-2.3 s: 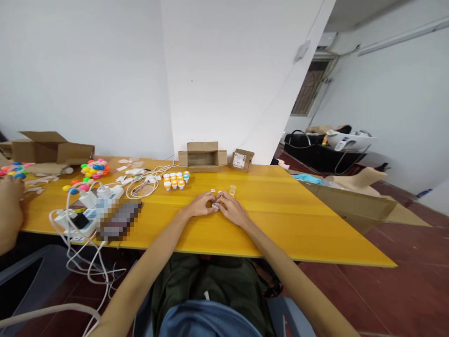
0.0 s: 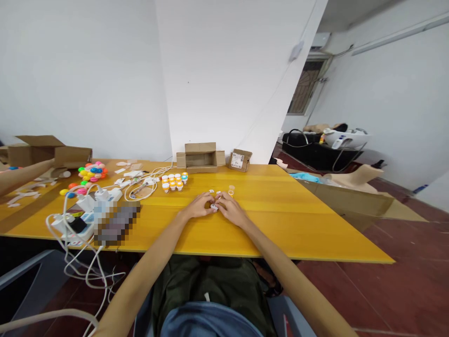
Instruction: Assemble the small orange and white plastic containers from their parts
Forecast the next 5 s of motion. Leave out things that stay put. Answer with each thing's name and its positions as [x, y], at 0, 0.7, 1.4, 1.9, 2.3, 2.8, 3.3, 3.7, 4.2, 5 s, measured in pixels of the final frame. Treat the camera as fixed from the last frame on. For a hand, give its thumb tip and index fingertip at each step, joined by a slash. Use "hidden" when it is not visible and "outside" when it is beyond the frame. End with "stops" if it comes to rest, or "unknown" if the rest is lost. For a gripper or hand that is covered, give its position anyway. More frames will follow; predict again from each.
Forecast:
right hand: [214, 205]/[212, 209] [214, 205]/[211, 209] [213, 206]/[212, 209] [214, 203]/[212, 208] [219, 199]/[216, 203] [230, 195]/[226, 196] [222, 201]/[218, 203] [219, 205]/[215, 207] [218, 206]/[215, 208] [218, 209]/[212, 210]

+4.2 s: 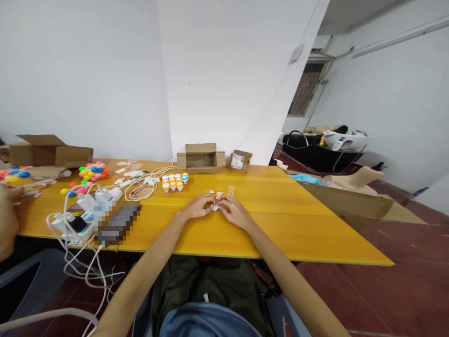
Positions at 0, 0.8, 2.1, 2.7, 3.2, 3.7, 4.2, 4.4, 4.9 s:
right hand: [218, 206]/[215, 209] [217, 210]/[212, 211] [217, 208]/[215, 211] [216, 208]/[216, 211] [216, 206]/[216, 210] [232, 198]/[229, 196] [227, 202]/[225, 203] [225, 204]/[225, 204] [230, 191]/[228, 191]

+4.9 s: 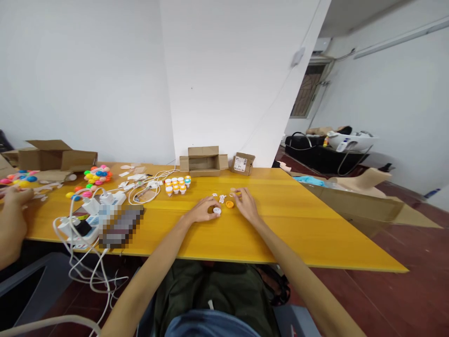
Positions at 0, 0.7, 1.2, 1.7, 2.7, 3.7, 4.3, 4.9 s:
right hand: [233, 193]/[232, 194] [226, 204]/[224, 207] [225, 205]/[221, 208] [221, 210]/[216, 212] [218, 211]/[218, 214] [221, 206]/[219, 210] [229, 207]/[228, 208] [224, 200]/[225, 206]

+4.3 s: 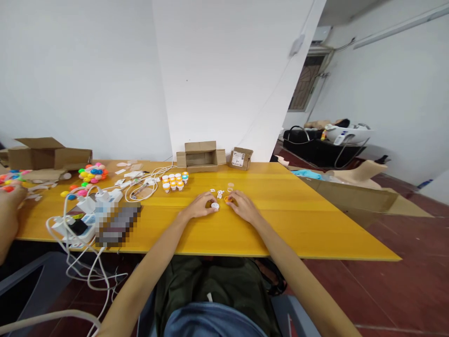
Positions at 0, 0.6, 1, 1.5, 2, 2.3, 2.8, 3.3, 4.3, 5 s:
right hand: [227, 202]/[226, 203] [222, 196]/[223, 201] [219, 196]/[223, 204] [220, 195]/[222, 202] [221, 194]/[222, 199] [221, 194]/[223, 200] [221, 195]/[223, 200] stops

